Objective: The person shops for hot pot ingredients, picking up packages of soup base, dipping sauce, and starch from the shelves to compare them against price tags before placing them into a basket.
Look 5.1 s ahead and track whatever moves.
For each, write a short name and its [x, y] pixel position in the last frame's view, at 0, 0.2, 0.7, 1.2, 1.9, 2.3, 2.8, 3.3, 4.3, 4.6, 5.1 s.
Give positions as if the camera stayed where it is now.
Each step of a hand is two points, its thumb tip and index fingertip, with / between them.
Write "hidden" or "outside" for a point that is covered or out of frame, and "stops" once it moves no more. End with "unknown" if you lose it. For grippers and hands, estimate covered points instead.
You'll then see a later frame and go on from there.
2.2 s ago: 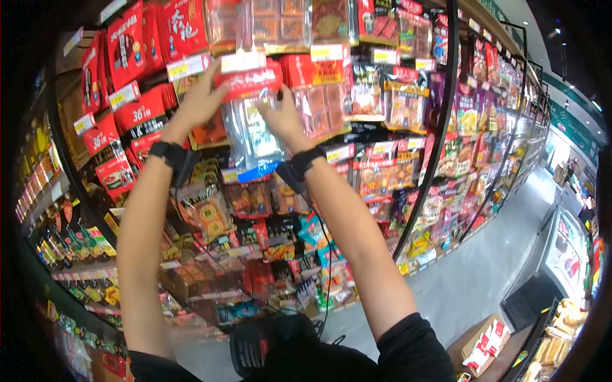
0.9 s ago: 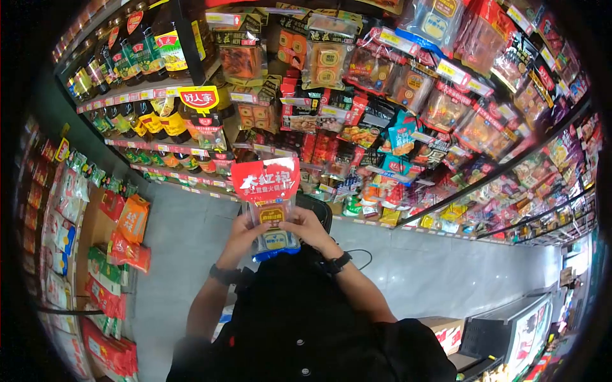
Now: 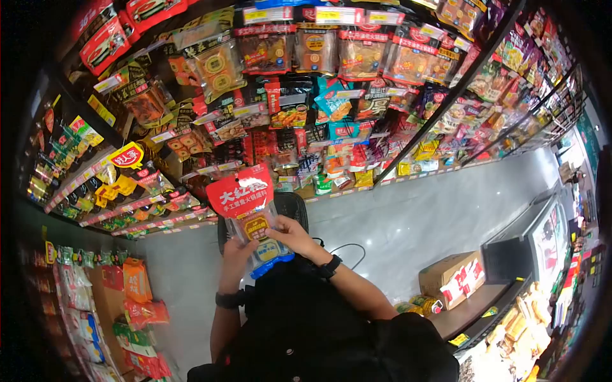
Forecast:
red-topped clear hot pot base pack: [251, 222] [278, 225] [324, 245] [336, 252] [341, 255] [344, 256] [347, 257] [293, 249] [210, 201] [226, 199] [216, 199]
left hand: [255, 243]/[255, 232] [285, 249]/[284, 237] [325, 262]/[324, 257] [337, 269]/[336, 265] [336, 270]/[337, 266] [338, 270]/[339, 265] [345, 272]/[343, 265] [301, 264]/[298, 256] [212, 212]/[215, 208] [226, 211]/[227, 206] [217, 210]/[222, 206]
right hand: [267, 233]/[268, 229] [297, 240]/[295, 235] [342, 258]/[339, 251] [352, 262]/[347, 257] [358, 260]/[357, 265] [363, 261]/[357, 262] [363, 265]/[368, 268] [361, 149]/[352, 128] outside outside outside

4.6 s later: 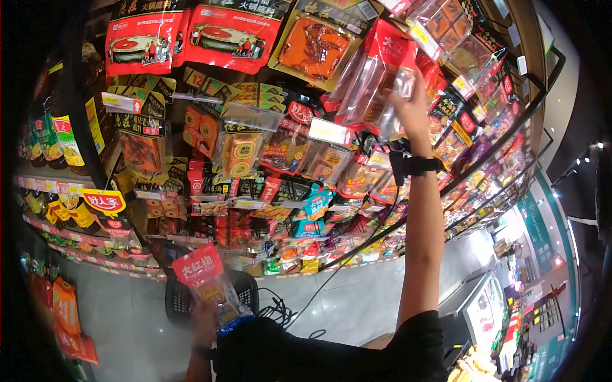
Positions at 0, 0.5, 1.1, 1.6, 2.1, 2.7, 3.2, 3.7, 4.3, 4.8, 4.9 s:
red-topped clear hot pot base pack: [211, 286] [206, 289] [211, 289] [205, 286] [206, 288] [205, 296] [188, 278] [200, 347] [317, 349] [353, 348] [356, 347]
red-topped clear hot pot base pack: [390, 84] [378, 81] [405, 92] [409, 92] [392, 90] [380, 87] [377, 89] [376, 121] [394, 119] [412, 117] [412, 117]
left hand: [212, 299]/[211, 293] [208, 301]/[211, 296] [214, 305]/[212, 299] [206, 301]/[206, 297] [209, 303]/[208, 296] [209, 312]/[208, 304] [189, 293]/[190, 284] [202, 362]/[200, 350] [315, 362]/[311, 352] [348, 354]/[343, 353] [354, 353]/[349, 355]
right hand: [390, 92]/[414, 68] [366, 87]/[415, 70] [400, 95]/[409, 70] [409, 94]/[404, 79] [386, 90]/[409, 66] [361, 87]/[415, 73] [368, 93]/[381, 88] [384, 104]/[400, 90] [344, 361]/[336, 353] [366, 350]/[363, 353] [367, 347]/[362, 348]

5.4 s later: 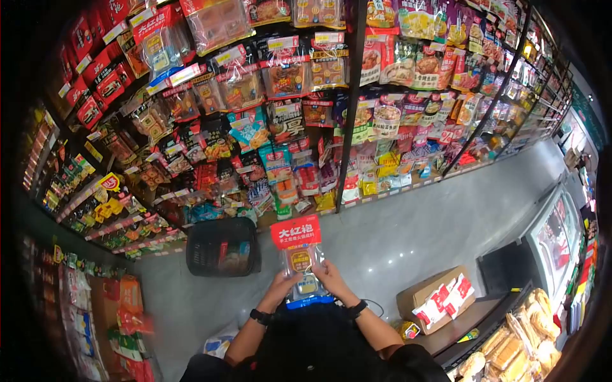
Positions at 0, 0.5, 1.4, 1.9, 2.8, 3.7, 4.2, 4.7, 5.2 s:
red-topped clear hot pot base pack: [301, 261] [314, 265] [316, 275] [315, 262] [323, 173] [306, 167] [305, 167] [301, 156] [301, 156]
clear price tag holder: hidden hidden hidden hidden hidden [299, 140] [298, 142] [304, 156] hidden
left hand: [300, 274]/[302, 271] [310, 277]/[312, 277] [316, 288]/[319, 281] [317, 280]/[319, 268] [299, 166]/[292, 156] [297, 152]/[295, 153] [296, 155]/[294, 152] [287, 162]/[286, 155] [165, 71]/[164, 70]
right hand: [313, 270]/[315, 266] [321, 271]/[320, 265] [325, 279]/[327, 268] [326, 272]/[325, 259] [328, 188]/[329, 180] [307, 172]/[308, 166] [305, 167]/[307, 162] [305, 160]/[309, 153] [261, 82]/[258, 81]

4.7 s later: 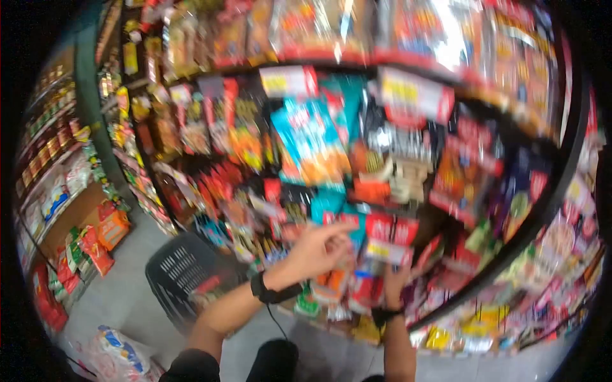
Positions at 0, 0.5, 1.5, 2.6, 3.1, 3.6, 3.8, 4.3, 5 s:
red-topped clear hot pot base pack: hidden hidden [195, 8] [374, 286] [375, 275] [377, 256] [378, 250] stops
black plastic shopping basket: [193, 282] [193, 282] [193, 282] [193, 282] [193, 282] [193, 282] [193, 282] [207, 306] [222, 315]
clear price tag holder: [388, 252] hidden hidden [396, 222] [395, 223] [391, 243] stops
right hand: [386, 261]/[400, 252] outside outside [374, 295]/[382, 283] [379, 281]/[384, 269] [380, 260]/[387, 254] [389, 267]/[403, 258] [262, 334]/[262, 319] [253, 357]/[252, 344]

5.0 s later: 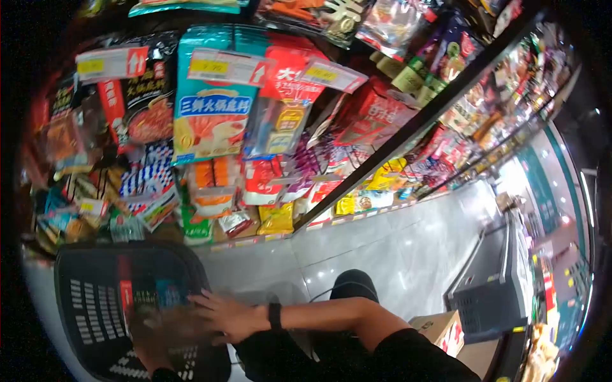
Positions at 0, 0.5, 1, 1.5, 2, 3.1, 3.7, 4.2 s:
green and red soup base pouch: [140, 301] [145, 303] [131, 304] [250, 256] [354, 148] [350, 119] [336, 109] [340, 114]
blue dipping sauce pouch: [170, 296] [170, 296] [170, 296] [170, 296] [170, 296] [170, 296] [170, 296] [154, 303]
left hand: [145, 309]/[137, 307] [149, 309]/[144, 308] [125, 307]/[128, 304] [233, 285]/[215, 259] [362, 124]/[357, 114] [360, 95]/[355, 95] [201, 280]/[197, 267] [145, 307]/[144, 308]
right hand: [217, 344]/[199, 330] [210, 343]/[193, 332] [205, 341]/[196, 330] [278, 242]/[256, 232] [364, 151]/[358, 143] [371, 112]/[362, 111] [345, 112]/[347, 112] [132, 308]/[136, 309]

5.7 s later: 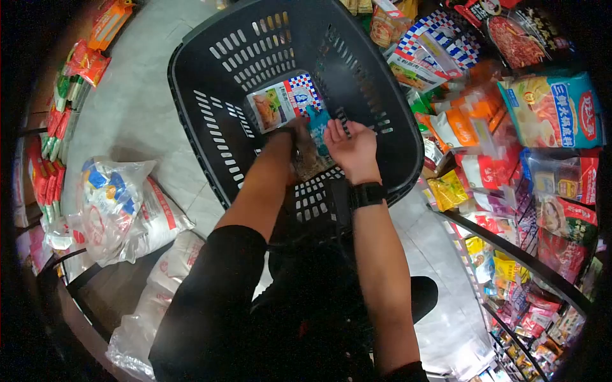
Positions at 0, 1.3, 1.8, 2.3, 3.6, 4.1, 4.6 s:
black plastic shopping basket: [295, 107] [295, 107] [295, 107] [267, 97] [145, 83] [101, 39] [101, 39]
blue dipping sauce pouch: [316, 143] [495, 270] [446, 258] [459, 178] [300, 20] outside outside
blue dipping sauce pouch: hidden [495, 202] [443, 214] [437, 115] [270, 10] outside outside
left hand: [306, 136]/[304, 125] [495, 243]/[497, 221] [445, 241]/[448, 230] [386, 133]/[376, 124] [186, 10]/[186, 16] outside outside
right hand: [352, 123]/[346, 122] [504, 231]/[493, 220] [446, 243]/[448, 227] [457, 163]/[461, 150] [307, 19]/[307, 18] outside outside

